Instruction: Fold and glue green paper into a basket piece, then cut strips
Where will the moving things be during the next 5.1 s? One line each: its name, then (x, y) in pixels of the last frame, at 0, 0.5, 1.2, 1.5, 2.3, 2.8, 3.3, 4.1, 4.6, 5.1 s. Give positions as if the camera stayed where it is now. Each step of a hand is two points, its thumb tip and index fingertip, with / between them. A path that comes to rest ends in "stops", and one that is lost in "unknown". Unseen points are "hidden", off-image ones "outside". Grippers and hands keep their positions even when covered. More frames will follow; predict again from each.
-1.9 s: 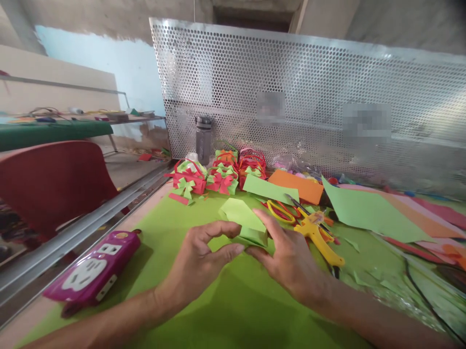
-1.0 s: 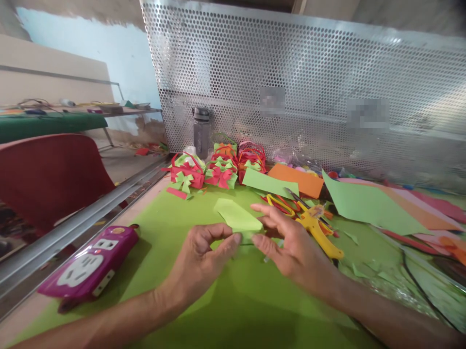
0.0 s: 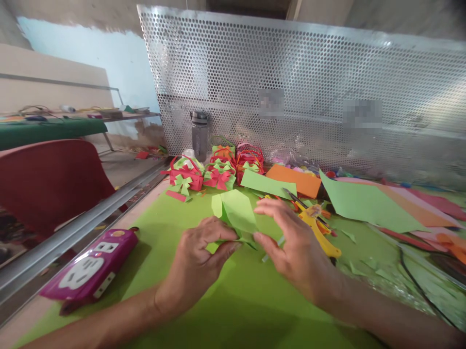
folded light green paper: (235, 215) (233, 216) (231, 215) (230, 217) (235, 233) (233, 234) (234, 226) stops
left hand: (239, 240)/(237, 249) (240, 242)/(239, 254) (240, 241)/(240, 239) (239, 242)/(243, 247) (234, 251)/(246, 261) (231, 250)/(242, 265) (230, 238)/(232, 243) (235, 244)/(236, 254) (234, 242)/(240, 252) (228, 243)/(242, 255)
right hand: (259, 231)/(252, 217) (251, 243)/(246, 247) (256, 243)/(248, 255) (253, 248)/(245, 255) (251, 236)/(256, 245) (254, 237)/(258, 249) (243, 249)/(245, 229) (250, 248)/(255, 250) (246, 249)/(247, 245) (254, 231)/(247, 228)

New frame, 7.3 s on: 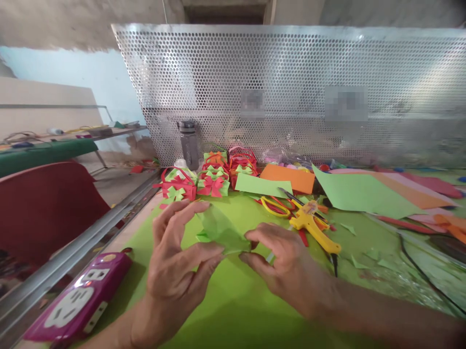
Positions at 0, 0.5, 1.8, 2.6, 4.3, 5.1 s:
folded light green paper: (222, 234) (226, 242) (233, 251) (234, 221) (234, 223) (235, 228)
left hand: (214, 240)/(224, 252) (216, 242)/(222, 255) (223, 253)/(226, 266) (218, 244)/(198, 193) unknown
right hand: (245, 253)/(245, 248) (246, 248)/(247, 255) (241, 256)/(241, 254) (261, 214)/(264, 221) (254, 221)/(272, 232) (256, 225)/(263, 233)

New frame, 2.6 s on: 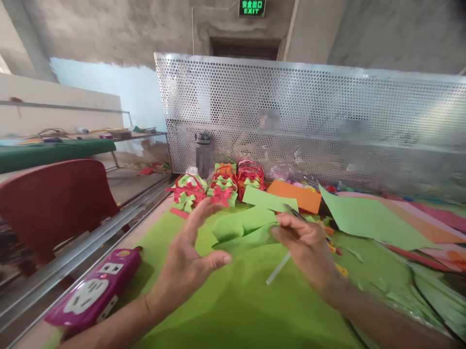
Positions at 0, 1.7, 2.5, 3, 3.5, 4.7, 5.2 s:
folded light green paper: (244, 231) (244, 233) (244, 238) (242, 241) (243, 251) (244, 260) (239, 252)
right hand: (271, 227)/(273, 234) (263, 233)/(279, 246) (264, 237)/(271, 246) (255, 247)/(262, 249) (250, 268)/(259, 266) (246, 270)/(246, 267) (256, 246)/(274, 262)

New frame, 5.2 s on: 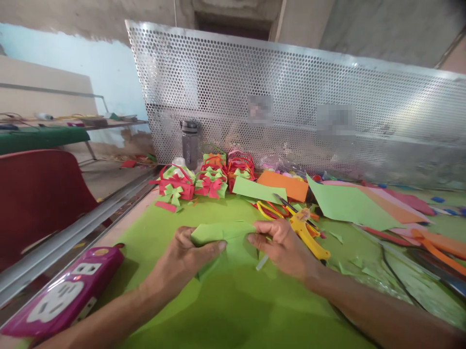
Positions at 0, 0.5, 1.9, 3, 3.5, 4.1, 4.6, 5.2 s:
folded light green paper: (229, 243) (234, 252) (232, 252) (237, 261) (239, 271) (232, 251) stops
left hand: (229, 245)/(218, 255) (238, 253)/(229, 260) (216, 241)/(219, 247) (234, 249)/(236, 258) (235, 256)/(237, 268) (219, 241)/(218, 251) (223, 237)/(218, 248) (225, 241)/(220, 252)
right hand: (245, 237)/(264, 250) (242, 251)/(242, 255) (254, 250)/(245, 245) (245, 247)/(249, 257) (239, 255)/(241, 266) (253, 236)/(257, 247) (256, 244)/(243, 239) (253, 250)/(235, 234)

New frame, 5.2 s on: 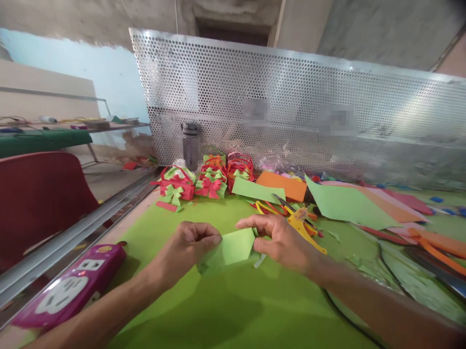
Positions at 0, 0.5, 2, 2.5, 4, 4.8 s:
folded light green paper: (229, 250) (229, 248) (231, 270) stops
left hand: (224, 237)/(219, 248) (220, 236)/(216, 247) (216, 260)/(227, 262) (218, 265)/(220, 271) (249, 305)/(230, 275) (248, 307)/(226, 278)
right hand: (250, 246)/(234, 231) (248, 240)/(236, 231) (243, 258)/(242, 260) (246, 257)/(246, 261) (248, 266)/(245, 270) (248, 266)/(247, 271)

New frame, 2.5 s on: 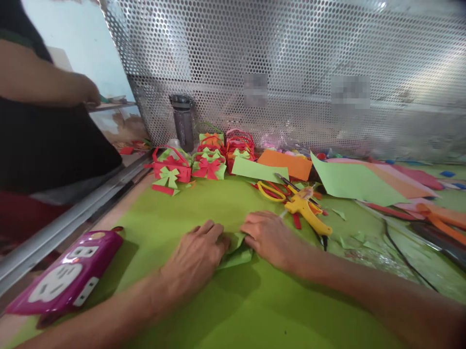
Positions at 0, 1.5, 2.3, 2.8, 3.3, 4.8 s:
folded light green paper: (234, 252) (235, 253) (234, 253) (233, 252) (227, 261) (247, 230)
left hand: (219, 246)/(221, 251) (251, 285)/(232, 256) (250, 287)/(227, 258) (224, 242)/(211, 257) (219, 245)/(217, 245) (241, 221)/(237, 235)
right hand: (247, 238)/(247, 241) (249, 246)/(247, 250) (250, 246)/(249, 251) (237, 236)/(247, 237) (242, 250)/(243, 244) (243, 222)/(245, 230)

